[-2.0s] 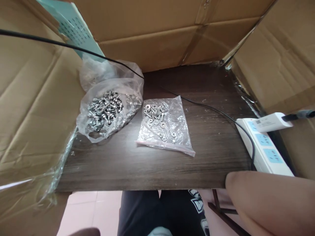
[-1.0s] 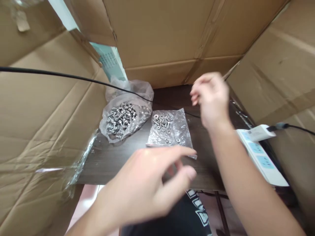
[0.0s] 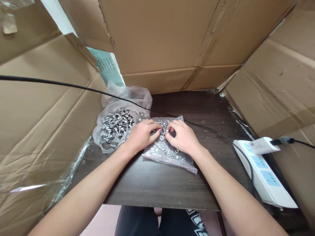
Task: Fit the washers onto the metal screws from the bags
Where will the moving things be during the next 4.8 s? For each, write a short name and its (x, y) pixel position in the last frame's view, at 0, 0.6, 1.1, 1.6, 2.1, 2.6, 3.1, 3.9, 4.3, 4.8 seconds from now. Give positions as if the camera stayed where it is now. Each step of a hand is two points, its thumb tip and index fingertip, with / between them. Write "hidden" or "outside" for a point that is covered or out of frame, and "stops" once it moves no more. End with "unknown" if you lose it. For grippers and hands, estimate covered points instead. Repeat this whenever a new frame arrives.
small metal washer: hidden hidden hidden hidden hidden hidden (162, 134) (168, 124) (166, 126) (166, 125)
left hand: (160, 130)/(161, 129) (159, 126)/(162, 124) (161, 129)/(162, 125) (161, 124)/(161, 125) (163, 130)/(165, 113) (161, 127)/(164, 123) (159, 129)/(164, 126) (161, 126)/(167, 122) (162, 127)/(167, 122) (162, 127)/(167, 119)
right hand: (167, 132)/(168, 133) (170, 124)/(167, 126) (171, 128)/(165, 126) (171, 127)/(166, 126) (172, 125)/(167, 124) (171, 132)/(169, 133) (165, 137)/(160, 135) (168, 126)/(169, 124) (168, 128)/(165, 123) (167, 128)/(165, 123)

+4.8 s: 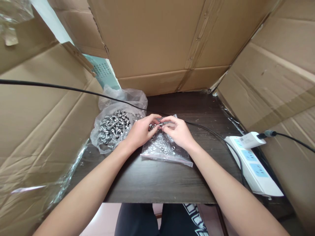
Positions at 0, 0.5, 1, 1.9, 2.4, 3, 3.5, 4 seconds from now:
flat metal washer: (174, 148) (174, 148) (174, 148) (173, 147) (172, 142) (163, 125) stops
right hand: (162, 128)/(160, 122) (161, 127)/(160, 125) (162, 126)/(160, 123) (177, 150)/(174, 146) (174, 145)/(172, 144) (163, 127)/(164, 125) (161, 124)/(165, 126) (163, 126)/(161, 123)

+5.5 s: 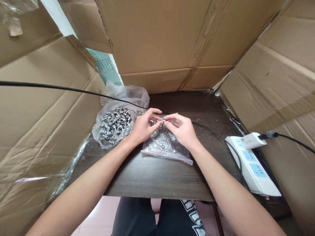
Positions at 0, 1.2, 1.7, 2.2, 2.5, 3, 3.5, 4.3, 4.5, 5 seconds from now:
right hand: (164, 122)/(163, 120) (163, 124)/(162, 121) (165, 118)/(165, 126) (165, 117)/(167, 129) (165, 119)/(167, 125) (165, 121)/(168, 129) (166, 118)/(167, 127) (167, 117)/(168, 128) (166, 117)/(170, 130) (166, 118)/(168, 127)

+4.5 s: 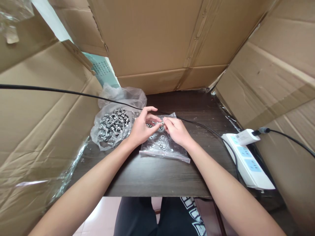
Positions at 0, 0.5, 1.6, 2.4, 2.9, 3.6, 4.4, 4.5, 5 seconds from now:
left hand: (161, 124)/(156, 111) (161, 123)/(155, 112) (161, 125)/(159, 117) (160, 124)/(158, 117) (160, 124)/(158, 117) (162, 126)/(162, 121) (159, 123)/(162, 118) stops

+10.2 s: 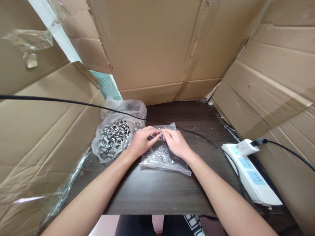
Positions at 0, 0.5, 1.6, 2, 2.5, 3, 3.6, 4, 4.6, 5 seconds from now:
right hand: (162, 129)/(166, 140) (163, 129)/(165, 137) (163, 130)/(165, 137) (163, 129)/(165, 137) (163, 130)/(166, 139) (163, 132)/(164, 134) (164, 131)/(163, 132) (164, 133)/(163, 133) (164, 130)/(164, 134) (163, 129)/(165, 138)

